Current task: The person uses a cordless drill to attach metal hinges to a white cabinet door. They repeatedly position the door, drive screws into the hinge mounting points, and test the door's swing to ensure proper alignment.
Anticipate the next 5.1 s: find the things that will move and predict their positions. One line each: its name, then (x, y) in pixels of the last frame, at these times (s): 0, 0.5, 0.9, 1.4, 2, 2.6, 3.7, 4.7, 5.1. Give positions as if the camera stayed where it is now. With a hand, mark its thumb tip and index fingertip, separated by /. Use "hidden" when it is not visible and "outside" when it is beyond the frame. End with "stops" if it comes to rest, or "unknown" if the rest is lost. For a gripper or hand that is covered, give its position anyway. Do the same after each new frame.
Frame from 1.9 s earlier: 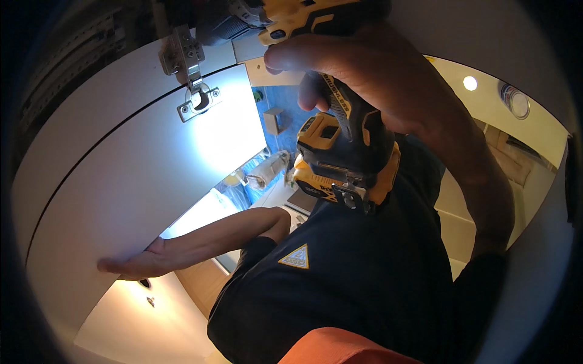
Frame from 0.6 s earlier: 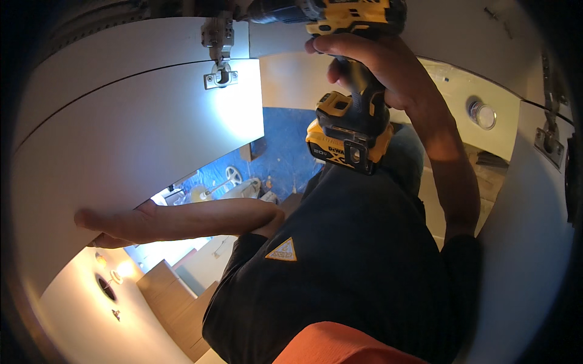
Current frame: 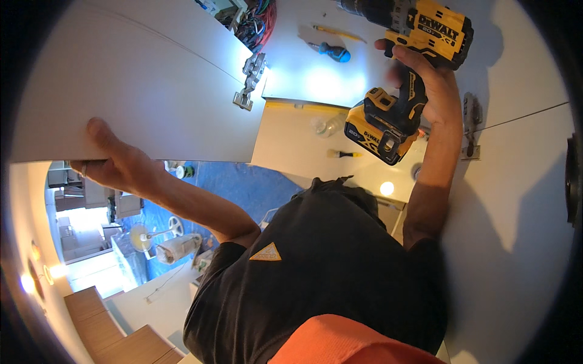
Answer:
yellow and black cordless drill: (412, 86) (420, 38) (406, 42) (386, 63) stops
white cabinet door with wood-grain front: (137, 96) (126, 95) (138, 107) (141, 112) (130, 96) (72, 60) (72, 55) (77, 49) (78, 60)
left hand: (100, 111)/(75, 136) (98, 112)/(78, 132) (99, 110)/(76, 131) (97, 115)/(79, 130) (105, 115)/(89, 127) (110, 108)/(102, 117) (113, 101)/(107, 118) (134, 74)/(113, 74) (133, 79)/(99, 78)
right hand: (397, 54)/(391, 42) (396, 25)/(399, 14) (397, 29)/(414, 20) (261, 66)/(265, 59) (258, 78)/(261, 73) (320, 36)/(318, 32) unknown

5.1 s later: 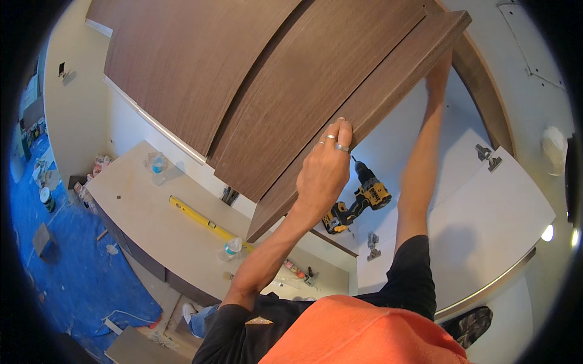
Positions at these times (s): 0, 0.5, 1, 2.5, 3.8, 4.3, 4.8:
white cabinet door with wood-grain front: (360, 114) (358, 112) (332, 91) (345, 102) (299, 139) (294, 146) (288, 173)
left hand: (344, 147)/(342, 123) (340, 146)/(340, 121) (340, 138)/(334, 117) (325, 126)/(315, 112) (320, 111)/(294, 76) (312, 107)/(292, 84) (314, 105)/(292, 86)
right hand: (428, 41)/(436, 35) (432, 27)/(430, 24) (428, 17)/(421, 20) (416, 9)/(408, 4) (358, 222)/(356, 215) (343, 225)/(342, 224) (342, 223)/(344, 219)

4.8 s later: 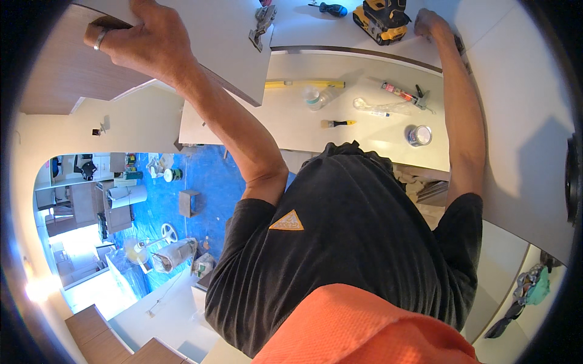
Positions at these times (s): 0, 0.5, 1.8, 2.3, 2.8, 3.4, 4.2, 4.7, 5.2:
left hand: outside/(111, 23) outside/(106, 23) outside/(114, 24) outside/(93, 31) outside/(102, 23) outside/(123, 20) outside/(124, 18) outside/(124, 20) outside/(123, 11)
right hand: (419, 31)/(420, 25) (421, 33)/(425, 32) (419, 12)/(416, 15) (386, 33)/(382, 25) (256, 29)/(266, 7) outside unknown

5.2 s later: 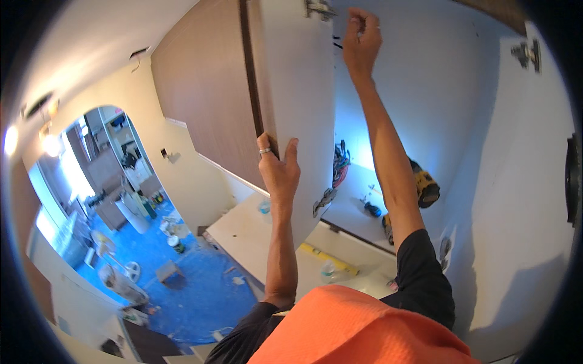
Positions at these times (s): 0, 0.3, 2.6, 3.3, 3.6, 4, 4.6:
white cabinet door with wood-grain front: (296, 100) (286, 107) hidden (303, 182) (304, 184) (304, 174) (304, 171)
left hand: (293, 141)/(272, 134) (303, 140)/(284, 130) unknown
right hand: (348, 15)/(351, 7) outside (391, 188)/(391, 184) (366, 165)/(366, 161) (374, 159)/(375, 156) (384, 154)/(385, 151) (395, 143)/(396, 141)

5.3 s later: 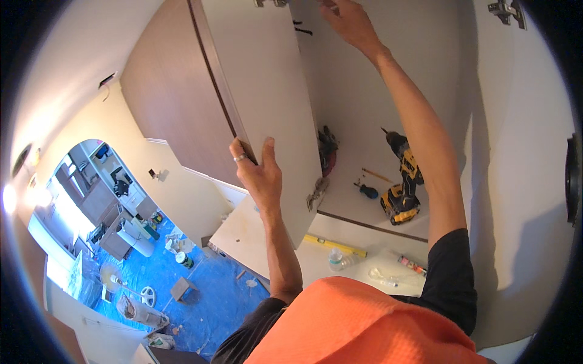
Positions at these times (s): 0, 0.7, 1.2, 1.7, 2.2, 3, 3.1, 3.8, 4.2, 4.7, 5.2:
yellow and black cordless drill: (407, 182) (407, 182) (407, 182) (407, 182) (407, 182) (404, 183) (404, 183) (410, 173) (425, 103) (386, 64) (379, 59)
white cabinet door with wood-grain front: (269, 100) (268, 102) (265, 102) (263, 102) (267, 120) (272, 140) (271, 140) (262, 108) (261, 108) (266, 109) (267, 107)
left hand: (267, 140)/(246, 138) (266, 140)/(247, 139) (265, 139)/(245, 142) (265, 138)/(244, 139) (260, 135)/(236, 133) (261, 135)/(226, 132) (261, 134)/(226, 130) (263, 142)/(244, 144) (264, 140)/(243, 138) (268, 141)/(247, 141) (267, 141)/(247, 141)
right hand: (324, 6)/outside outside outside outside (435, 169)/(452, 160) (394, 178)/(396, 173) (394, 177)/(396, 173) (403, 165)/(402, 158) (418, 83)/(411, 75) (368, 23)/(362, 21) (361, 20)/(357, 19)

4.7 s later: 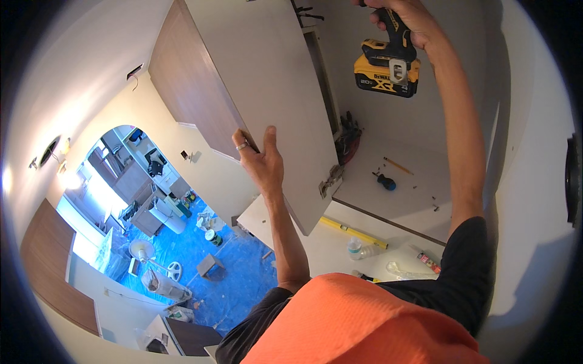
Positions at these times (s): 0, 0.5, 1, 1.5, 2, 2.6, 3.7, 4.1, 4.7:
yellow and black cordless drill: (394, 44) (387, 38) (384, 38) (382, 37) (380, 38) (379, 38) (374, 36) (374, 34) hidden
white cabinet door with wood-grain front: (269, 96) (270, 94) (270, 93) (270, 93) (270, 96) (273, 95) (273, 96) (276, 96) (285, 139)
left hand: (271, 127)/(252, 127) (270, 127)/(252, 128) (271, 127)/(251, 127) (272, 126)/(252, 126) (270, 125)/(252, 125) (272, 125)/(255, 124) (272, 124)/(253, 124) (274, 124)/(254, 124) (272, 117)/(248, 116)
right hand: outside outside outside outside outside outside/(349, 0) (343, 1)/(342, 1) (343, 3)/(343, 4) (411, 63)/(412, 58)

